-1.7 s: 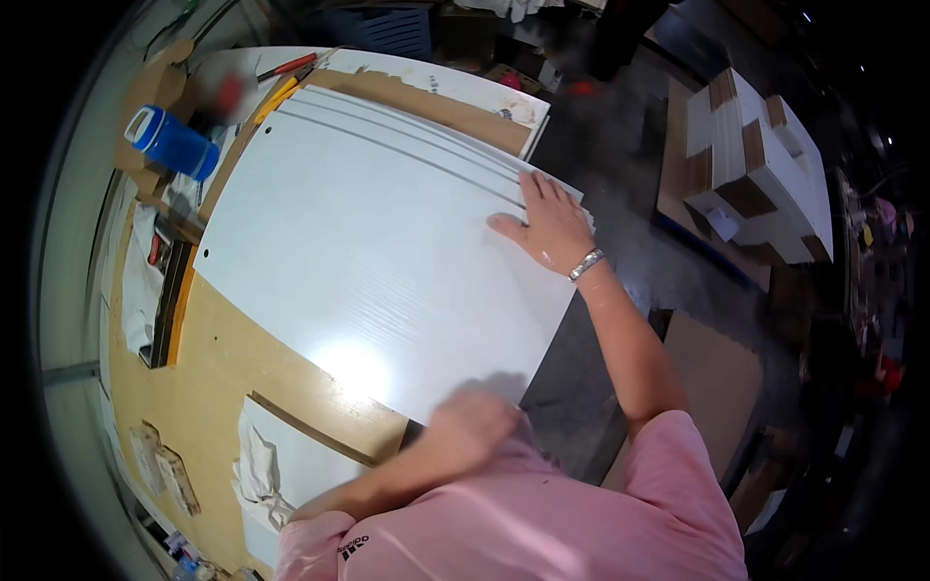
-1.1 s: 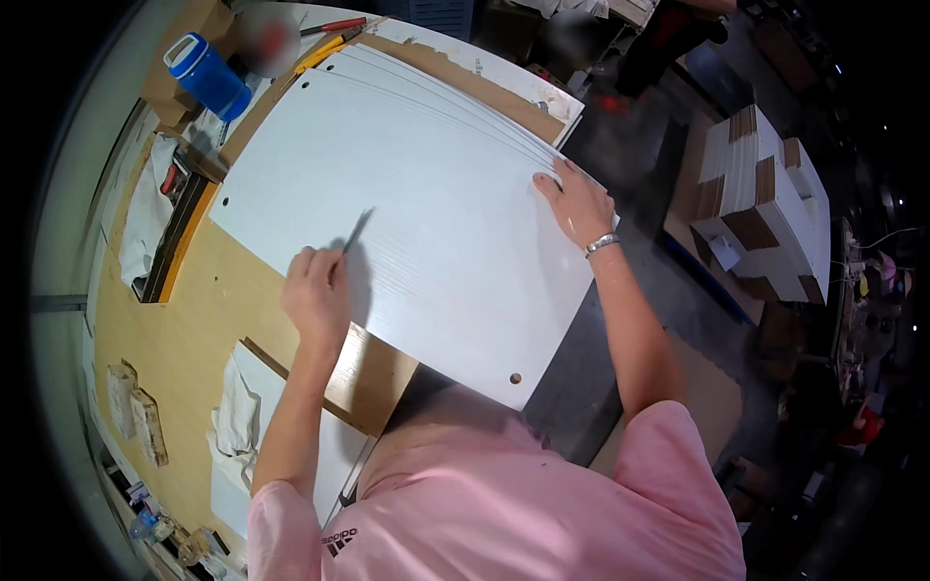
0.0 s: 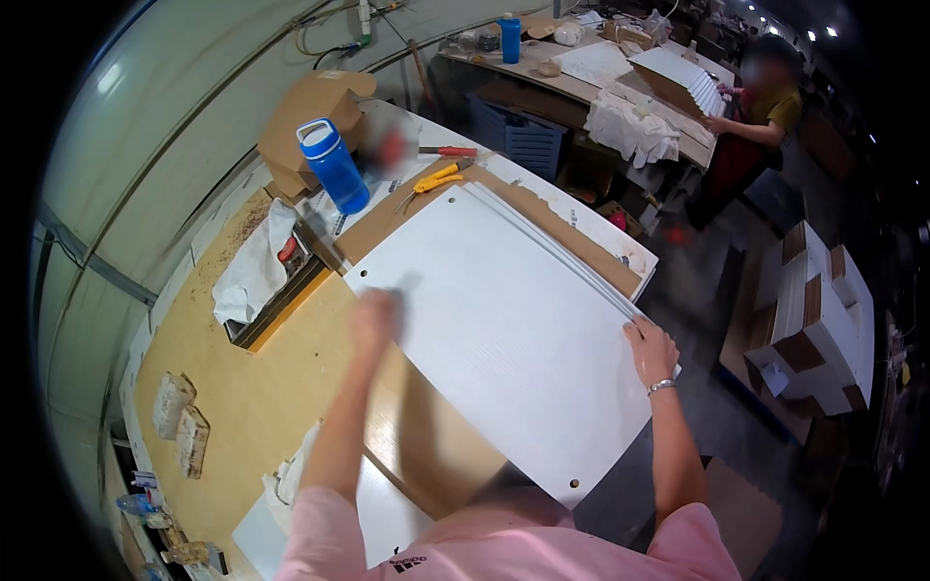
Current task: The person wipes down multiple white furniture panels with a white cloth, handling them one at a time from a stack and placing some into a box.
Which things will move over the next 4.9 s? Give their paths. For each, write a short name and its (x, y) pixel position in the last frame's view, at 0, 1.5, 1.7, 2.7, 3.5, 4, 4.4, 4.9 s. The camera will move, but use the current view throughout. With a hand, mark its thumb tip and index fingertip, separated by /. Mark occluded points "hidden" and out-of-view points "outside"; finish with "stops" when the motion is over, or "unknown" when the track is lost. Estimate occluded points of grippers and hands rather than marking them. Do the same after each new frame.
crumpled white cloth: (288, 479) (288, 479) (288, 479) (356, 487) (380, 539) (263, 536) (261, 507) (328, 460)
thin dark metal blade: (403, 288) (287, 350) (238, 495) outside stops
plain white panel: (356, 516) (356, 516) (356, 516) (342, 523) (335, 530) (338, 544) (333, 548) (326, 548)
white panel with corner holes: (501, 331) (525, 315) (499, 327) stops
left hand: (393, 312)/(392, 312) (286, 377)/(286, 375) (243, 514)/(239, 509) (325, 501)/(312, 482) (364, 535)/(366, 516) (280, 554)/(266, 541) (258, 530)/(245, 519) (350, 498)/(343, 475)
right hand: (626, 327)/(633, 320) (645, 317)/(654, 300) (585, 353)/(586, 333) (456, 481)/(461, 474) (470, 493)/(469, 495) (476, 526)/(483, 525) (484, 528)/(495, 527) (487, 533)/(484, 523)

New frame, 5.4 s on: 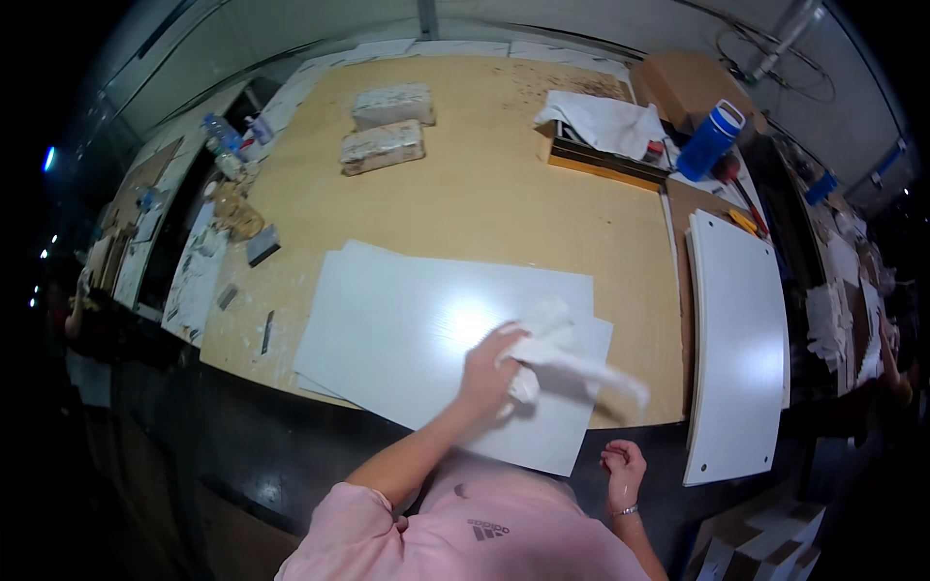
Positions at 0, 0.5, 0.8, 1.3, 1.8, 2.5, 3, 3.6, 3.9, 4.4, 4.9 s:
crumpled white cloth: (543, 353) (432, 343) (432, 343) (432, 343) (432, 288) (446, 282) (449, 283) (441, 280) stops
putty-tipped scraper blade: hidden hidden hidden (190, 241) (190, 241) (190, 241) (194, 244) (188, 253) (266, 257) (312, 252) (315, 250)
plain white panel: (448, 356) (429, 345) (425, 332) (386, 321) (362, 312) (400, 320) stops
plain white panel: (559, 286) (559, 286) (345, 399) (325, 301) (314, 307) stops
left hand: (514, 364)/(523, 340) (382, 371)/(361, 342) (334, 362)/(321, 336) (316, 372)/(315, 355) (323, 375)/(321, 361) (270, 315)/(271, 306) (192, 253)/(192, 251) (187, 264)/(188, 262) (260, 271)/(264, 270) (312, 259)/(318, 260) (315, 258)/(319, 259)
right hand: (609, 454)/(612, 443) (588, 372)/(600, 366) (613, 372)/(618, 364) (545, 351)/(576, 332) (446, 332)/(472, 298) (465, 323)/(487, 299) (470, 324)/(488, 300) (458, 326)/(479, 298) (454, 326)/(474, 296) stops

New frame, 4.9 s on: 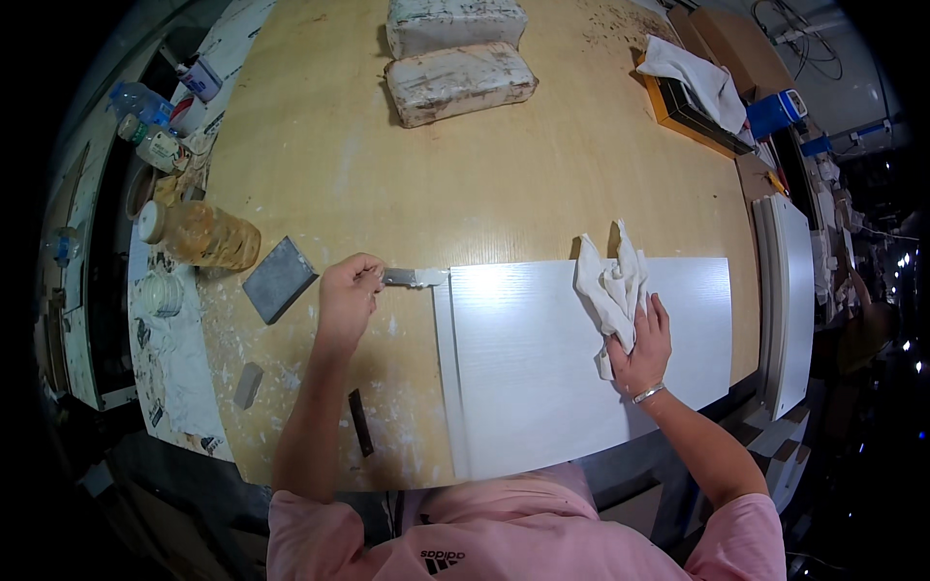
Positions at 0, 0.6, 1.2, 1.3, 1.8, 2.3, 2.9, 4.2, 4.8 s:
crumpled white cloth: (610, 290) (611, 291) (611, 292) (611, 291) (611, 291) (611, 291) (610, 292) (615, 286) (613, 271)
putty-tipped scraper blade: (410, 277) (410, 281) (404, 278) (402, 277) (399, 280) (399, 281) (414, 277) (407, 281) (354, 388)
left hand: (378, 276)/(386, 276) (378, 276)/(386, 277) (370, 277)/(378, 275) (368, 277)/(376, 275) (361, 279)/(370, 278) (360, 278)/(368, 278) (377, 274)/(385, 273) (369, 273)/(377, 277) (322, 391)/(326, 381)

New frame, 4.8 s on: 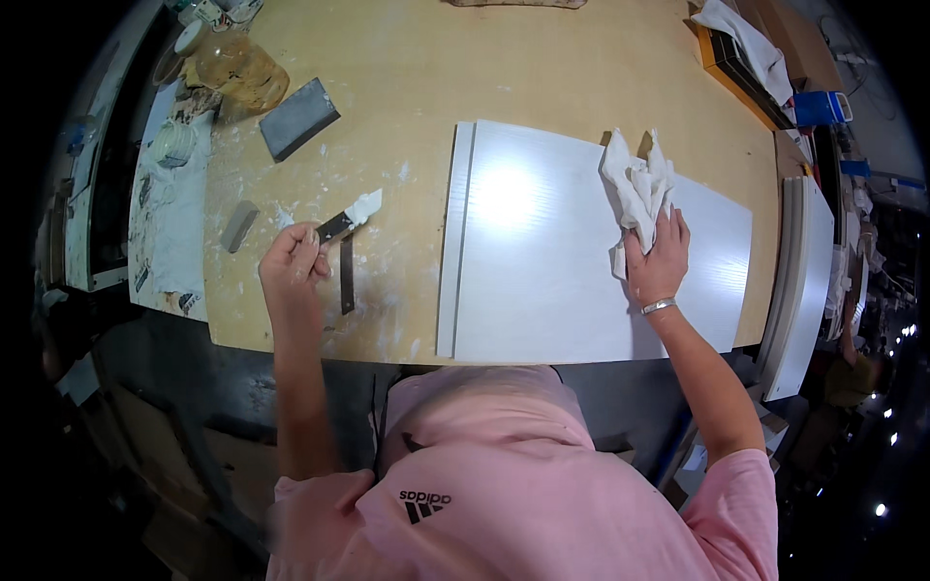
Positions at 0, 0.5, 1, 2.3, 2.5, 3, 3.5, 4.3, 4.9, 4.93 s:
crumpled white cloth: (638, 189) (638, 187) (556, 138) (549, 143) (551, 143) (548, 145) (546, 143) (547, 148) (528, 156) (527, 160)
putty-tipped scraper blade: (349, 218) (384, 340) (405, 378) (435, 391) (435, 389) (433, 391) (429, 391) (332, 350) (153, 169) (153, 164)
plain white panel: (607, 254) (607, 254) (574, 254) (592, 242) (600, 244) stops
plain white panel: (453, 240) (453, 240) (455, 261) (450, 289) stops
left hand: (314, 236)/(321, 228) (349, 347)/(357, 343) (381, 395)/(385, 390) (410, 404)/(415, 401) (410, 403)/(415, 401) (409, 405)/(411, 401) (405, 406)/(408, 402) (316, 381)/(314, 370) (151, 170)/(149, 163) (142, 178)/(140, 173)
right hand: (631, 234)/(658, 207) (630, 228)/(658, 200) (557, 178)/(571, 145) (555, 178)/(574, 154) (555, 178)/(575, 154) (554, 179)/(572, 153) (553, 179)/(571, 151) (551, 185)/(570, 158) (548, 203)/(564, 170) (540, 202)/(555, 167)

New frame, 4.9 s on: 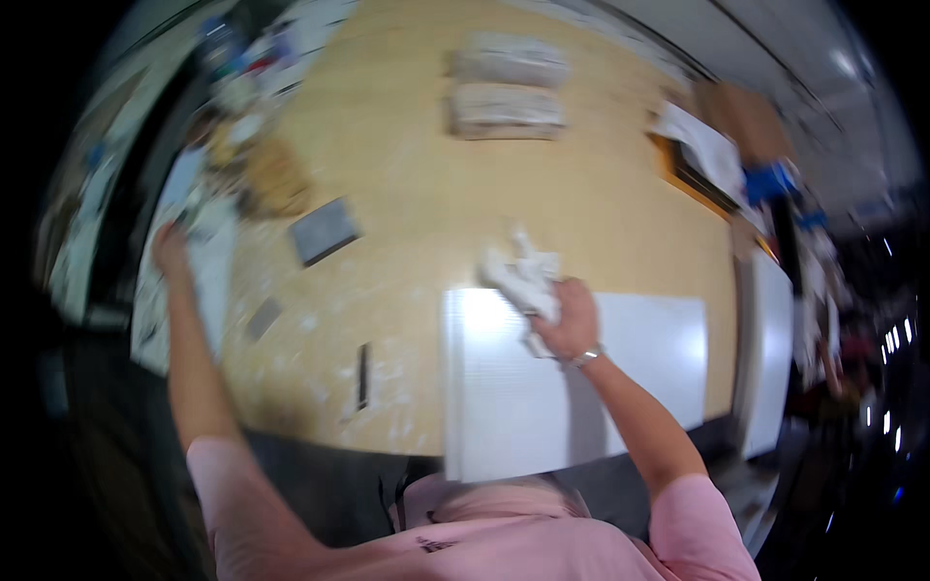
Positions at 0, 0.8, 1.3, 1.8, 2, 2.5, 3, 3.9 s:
crumpled white cloth: (523, 282) (564, 324) (656, 360) (709, 385) (737, 385) (724, 427) (734, 399) hidden
white panel with corner holes: (767, 349) (767, 349) (797, 382) (786, 374) (773, 370) (760, 377) (815, 395) (754, 418)
left hand: (175, 227)/(173, 220) (557, 335)/(550, 285) (656, 352)/(657, 342) (726, 368)/(723, 368) (751, 372)/(744, 377) (735, 406)/(730, 406) (749, 377)/(739, 385) (678, 364)/(689, 364)
right hand: (533, 317)/(546, 288) (576, 336)/(578, 314) (745, 459)/(744, 467) (751, 448)/(749, 457) (764, 442)/(758, 452) (760, 457)/(756, 456) (819, 465)/(811, 471) (840, 465)/(827, 463)

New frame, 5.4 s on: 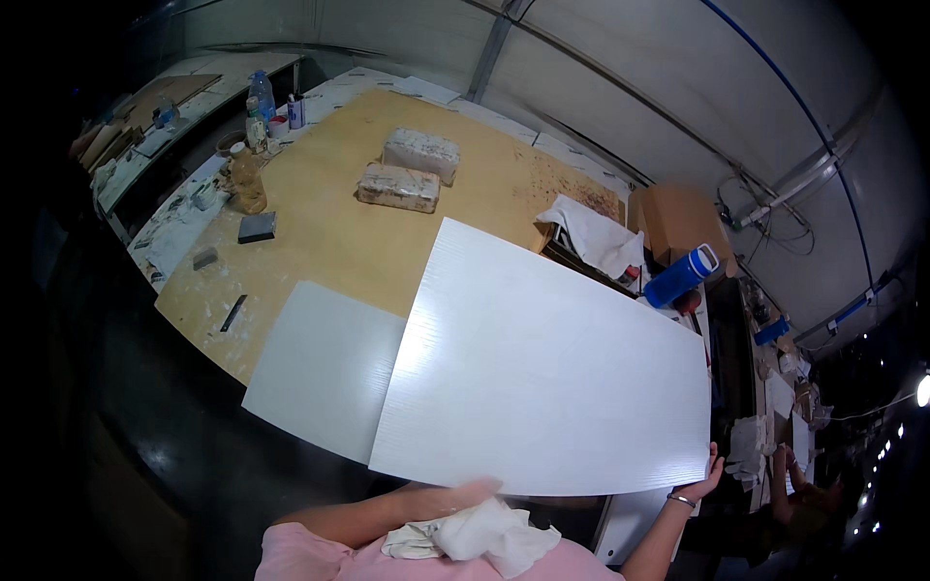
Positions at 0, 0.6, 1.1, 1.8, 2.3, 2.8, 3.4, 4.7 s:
crumpled white cloth: (472, 535) (461, 512) (448, 509) (339, 477) (323, 436) (454, 411) (552, 443) (443, 376)
white panel with corner holes: (552, 370) (527, 348) (516, 355) (561, 408) (609, 443) (744, 319) (658, 449) (660, 471)
left hand: (492, 486)/(501, 490) (486, 468)/(486, 469) (455, 471)/(464, 472) (380, 408)/(399, 418) (351, 363)/(380, 376) (469, 342)/(498, 362) (583, 410)/(560, 418) (454, 346)/(446, 335)
right hand: (720, 455)/(713, 446) (683, 439)/(680, 424) (672, 442)/(669, 431) (659, 472)/(676, 460) (692, 497)/(694, 485) (827, 312)/(808, 327) (675, 540)/(661, 536) (589, 535)/(570, 539)

